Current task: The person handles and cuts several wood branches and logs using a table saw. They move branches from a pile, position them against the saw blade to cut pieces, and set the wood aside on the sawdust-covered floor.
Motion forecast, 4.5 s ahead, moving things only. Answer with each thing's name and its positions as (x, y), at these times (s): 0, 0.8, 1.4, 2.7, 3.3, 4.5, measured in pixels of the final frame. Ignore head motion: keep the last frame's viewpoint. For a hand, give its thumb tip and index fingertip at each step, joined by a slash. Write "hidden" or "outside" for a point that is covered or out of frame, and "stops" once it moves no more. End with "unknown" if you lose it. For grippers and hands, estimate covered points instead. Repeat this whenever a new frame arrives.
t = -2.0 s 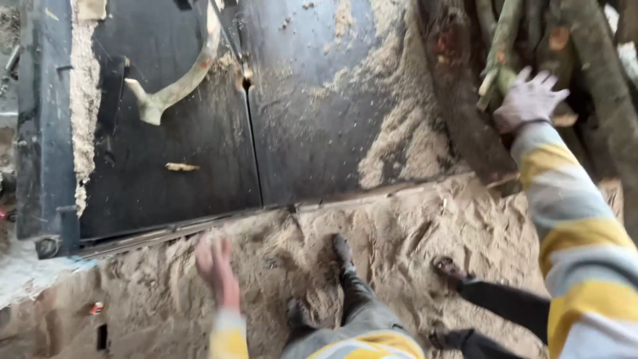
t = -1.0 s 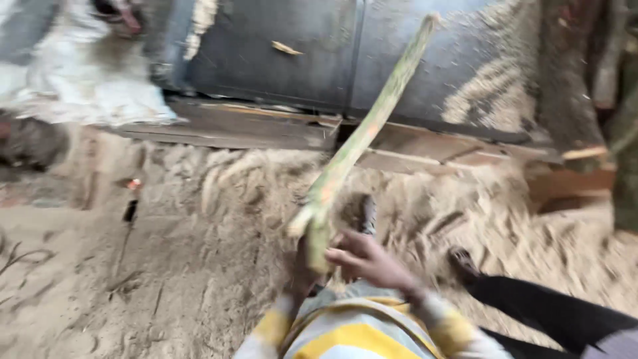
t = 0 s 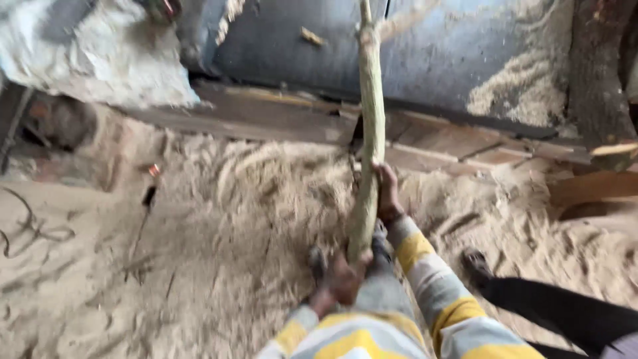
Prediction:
green forked branch: (373, 125) (364, 114) (377, 79) (406, 11) outside hidden
long pale branch with forked end: hidden hidden (634, 86) (633, 77) (615, 57) (324, 176)
left hand: (367, 250)/(362, 240) (344, 230)/(366, 240) (394, 200)/(366, 164) (415, 84)/(389, 75) (477, 99)/(455, 91) (334, 315)/(329, 274)
right hand: (376, 164)/(359, 164) (338, 201)/(367, 178) (363, 157)/(392, 125) (618, 180)/(598, 169) (570, 140)/(590, 134) (332, 235)/(361, 194)

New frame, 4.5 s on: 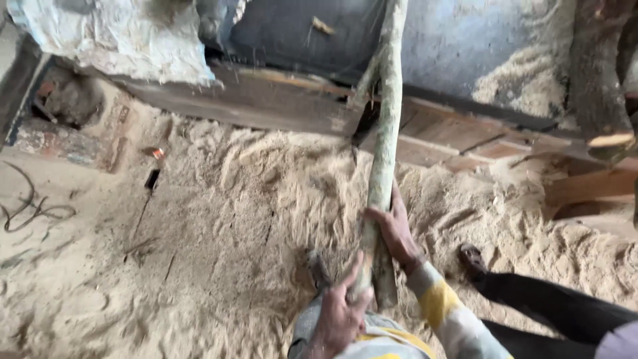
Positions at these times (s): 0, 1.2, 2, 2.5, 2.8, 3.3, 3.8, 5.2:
long pale branch with forked end: (386, 140) outside (399, 72) (364, 126) (382, 72) outside outside outside
left hand: (369, 293)/(359, 253) (418, 107)/(405, 84) (332, 247)/(335, 243) (309, 298)/(315, 303) (354, 203)/(361, 216) (396, 94)/(406, 120) (407, 88)/(381, 86) (404, 29)/(394, 17)
right hand: (366, 212)/(391, 172) (404, 54)/(408, 35) (351, 168)/(382, 145) (327, 207)/(364, 185) (361, 166)/(389, 138) (398, 88)/(425, 58) (419, 48)/(419, 36) (569, 110)/(631, 82)

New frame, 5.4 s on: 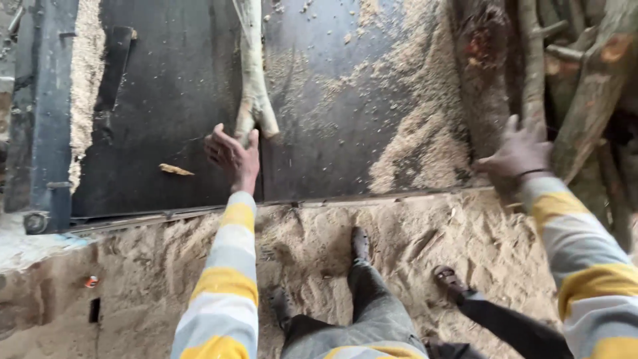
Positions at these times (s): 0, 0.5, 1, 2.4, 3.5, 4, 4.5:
thick dark rough-barked log: (485, 85) (488, 89) (314, 189) (157, 92) (121, 45) (121, 45) hidden
left hand: (258, 135)/(232, 131) (362, 262)/(339, 237) (282, 289)/(294, 278) (151, 147)/(175, 142) (226, 268)/(230, 266) (271, 284)/(268, 272) outside/(272, 328)
right hand: (473, 166)/(521, 112) (465, 125)/(512, 89) (281, 247)/(332, 202) (161, 142)/(192, 126) unknown

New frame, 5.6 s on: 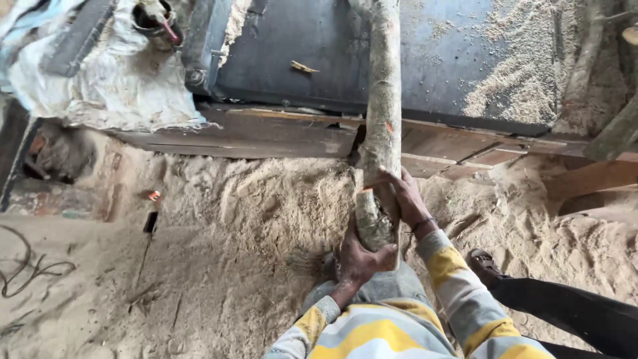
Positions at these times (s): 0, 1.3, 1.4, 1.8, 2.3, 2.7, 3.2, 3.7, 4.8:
thick pale log with notched end: (384, 120) (391, 65) (390, 63) (388, 44) (385, 55) (393, 30) outside outside hidden
left hand: (395, 245)/(360, 207) (393, 167)/(368, 142) (392, 162)/(368, 140) (390, 133)/(366, 116) (372, 149)/(358, 126) (376, 120)/(366, 96) (390, 52)/(375, 38) (381, 31)/(369, 26) (353, 221)/(346, 221)
right hand: (384, 170)/(384, 165) (385, 135)/(381, 150) (384, 126)/(382, 142) (379, 106)/(398, 127) (382, 149)/(397, 118) (392, 116)/(406, 86) (395, 59)/(409, 33) (398, 25)/(408, 16) (514, 64)/(512, 81)

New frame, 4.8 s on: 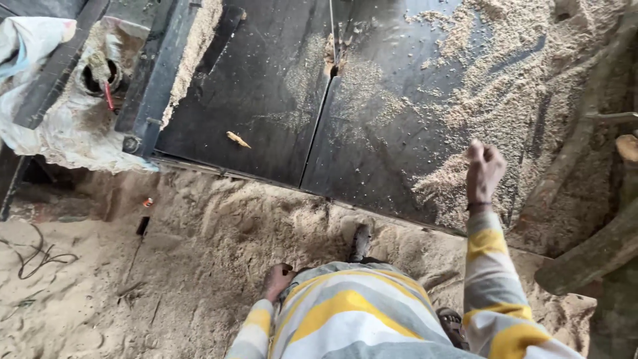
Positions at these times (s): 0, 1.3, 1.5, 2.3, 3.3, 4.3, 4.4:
curved greenish log with orange knots: (596, 254) (397, 239) (373, 242) (348, 177) (317, 185) (341, 72) (336, 77)
pale log with flat sawn face: hidden (501, 208) (501, 208) (501, 208) (501, 208) (497, 104) (448, 123)
left hand: (294, 271)/(291, 266) (324, 331)/(340, 332) (329, 350)/outside (322, 252)/(348, 246) (318, 299)/(299, 260) (353, 140)/(330, 115) (366, 178)/(351, 145)
right hand: (478, 141)/(475, 158) (311, 351)/(331, 329) outside/(328, 356) (321, 254)/(357, 220) (326, 238)/(341, 233) (487, 154)/(515, 131) (452, 162)/(460, 151)

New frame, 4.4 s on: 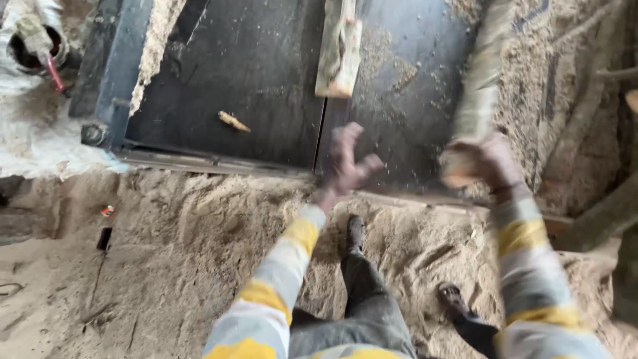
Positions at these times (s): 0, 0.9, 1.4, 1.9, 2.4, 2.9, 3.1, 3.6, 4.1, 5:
pale log with flat sawn face: (480, 90) (282, 247) (310, 156) (360, 47) (388, 25) (388, 25) (388, 25) hidden hidden hidden
thin branch with side stub: (583, 100) (583, 100) (583, 100) (583, 100) (583, 100) (583, 85) (488, 131) (314, 222) (260, 232) (324, 126)
left hand: (376, 163)/(355, 128) outside/(278, 314) (326, 240)/(313, 199) (337, 107)/(324, 83) (310, 230)/(294, 215) (318, 264)/(307, 256) (385, 250)/(369, 219) outside/(280, 347) (248, 329)/(248, 302) (322, 216)/(323, 180)
right hand: (465, 141)/(467, 130) (309, 303)/(304, 300) (335, 256)/(353, 232) (370, 114)/(373, 93) (558, 147)/(568, 134) (528, 130)/(520, 135) (413, 201)/(417, 205) (296, 324)/(297, 326) (255, 282)/(258, 282) (329, 182)/(343, 167)

